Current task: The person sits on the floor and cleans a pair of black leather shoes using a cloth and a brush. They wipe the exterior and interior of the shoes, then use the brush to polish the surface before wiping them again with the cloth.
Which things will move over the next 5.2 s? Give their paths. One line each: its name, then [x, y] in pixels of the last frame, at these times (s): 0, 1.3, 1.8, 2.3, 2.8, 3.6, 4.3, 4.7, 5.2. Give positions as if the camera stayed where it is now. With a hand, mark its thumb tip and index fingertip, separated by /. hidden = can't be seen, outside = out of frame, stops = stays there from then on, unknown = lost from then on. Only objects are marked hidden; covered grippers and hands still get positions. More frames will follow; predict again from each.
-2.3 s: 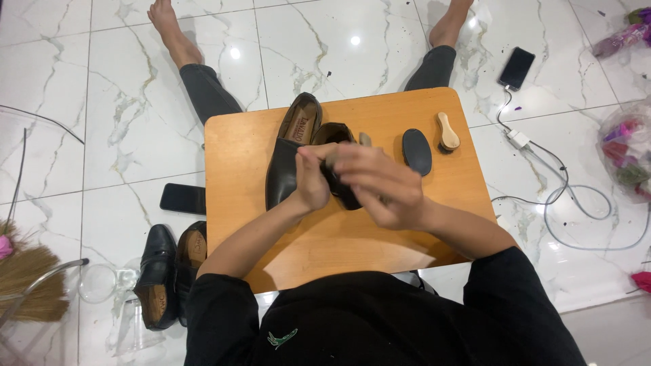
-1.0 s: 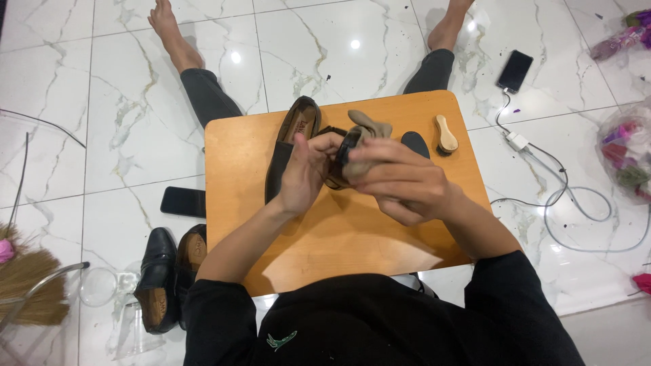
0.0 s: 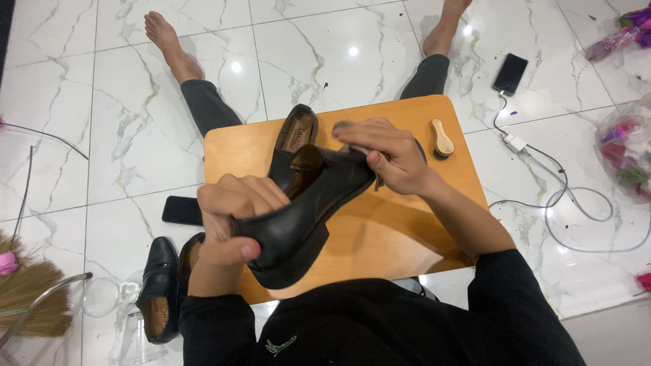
black leather loafer: [303, 208] [353, 193] [364, 179] [369, 172] [366, 167] [354, 159] [382, 165] [380, 165] [372, 174]
beige cloth: [358, 145] [338, 137] [366, 108] [388, 133] [392, 125] [396, 118] [338, 160] [338, 161] [353, 137]
left hand: [261, 251]/[247, 246] [362, 252]/[347, 249] [366, 263]/[349, 257] [370, 234]/[353, 227] [347, 221]/[333, 213] [339, 206]/[344, 183] [341, 187]/[343, 191] [346, 194]/[351, 180] [343, 186]/[351, 175]
right hand: [369, 154]/[334, 134] [346, 137]/[325, 132] [374, 103]/[361, 102] [369, 120]/[370, 119] [386, 102]/[384, 96] [393, 93]/[391, 91] [331, 157]/[320, 151] [335, 145]/[322, 143] [353, 118]/[342, 119]

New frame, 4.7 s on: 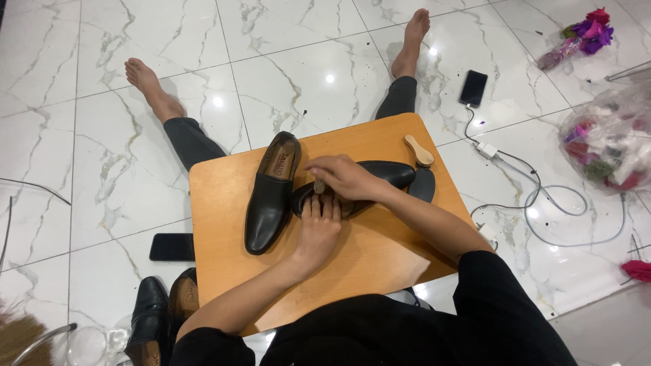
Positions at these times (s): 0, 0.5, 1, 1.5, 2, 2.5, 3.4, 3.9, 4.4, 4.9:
black leather loafer: [361, 184] [354, 193] [361, 202] [356, 220] [352, 227] [347, 212] [347, 195] [352, 196] [365, 192] [356, 192]
beige cloth: [320, 184] [332, 160] [364, 158] [327, 155] [323, 188] [335, 201] [368, 193] [385, 189] [335, 187] [376, 217]
left hand: [332, 214]/[335, 200] [328, 207]/[335, 196] [335, 200]/[337, 195] [329, 203]/[327, 216] [319, 204]/[325, 183] [328, 204]/[322, 173] [342, 192]/[321, 200] [334, 181]/[318, 197] [328, 185]/[318, 196] [335, 182]/[319, 199]
right hand: [316, 168]/[304, 167] [330, 143]/[321, 144] [364, 149]/[349, 144] [320, 157]/[314, 139] [312, 185]/[302, 180] [354, 227]/[334, 218] [347, 179]/[332, 165] [380, 206]/[380, 183] [334, 182]/[329, 167] [381, 204]/[379, 180]

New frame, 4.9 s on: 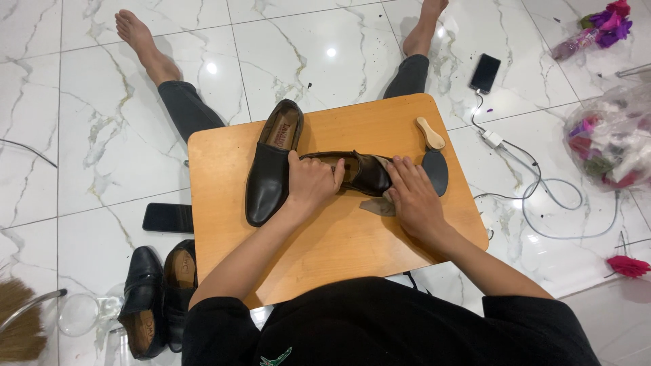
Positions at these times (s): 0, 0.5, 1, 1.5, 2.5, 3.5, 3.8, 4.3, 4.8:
black leather loafer: [362, 173] [377, 170] [357, 170] [352, 172] [333, 190] [328, 187] [332, 175] [329, 184] [331, 174]
beige cloth: [382, 199] [380, 196] [377, 192] [375, 199] [360, 161] [348, 149] [338, 176] [369, 190] [331, 186]
left hand: [341, 161]/[323, 178] [342, 161]/[321, 178] [342, 168]/[318, 191] [331, 198]/[322, 206] [341, 234]/[323, 243] stops
right hand: [388, 186]/[388, 161] [354, 162]/[345, 138] [375, 180]/[379, 147] [356, 159]/[341, 149] [345, 181]/[321, 162] [338, 173]/[311, 161] [356, 187]/[313, 182] [345, 144]/[327, 134] [358, 193]/[311, 190]

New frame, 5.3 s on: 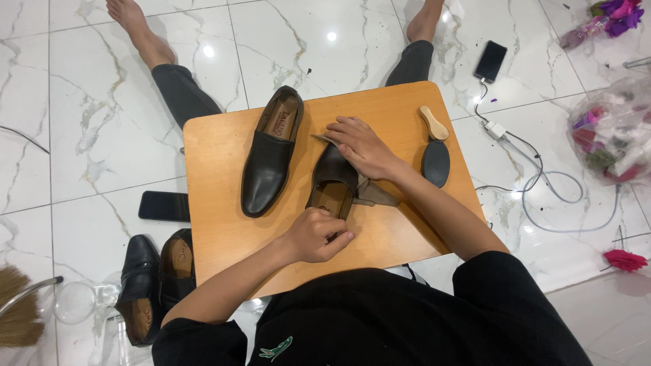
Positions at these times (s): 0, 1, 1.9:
black leather loafer: [334, 182] [327, 165] [330, 174]
beige cloth: [370, 187] [338, 177] [357, 210]
left hand: [354, 233]/[336, 241] [350, 233]/[345, 241] [335, 230]/[326, 240]
right hand: [340, 147]/[327, 135] [366, 177]/[355, 155] [354, 192]/[357, 152]

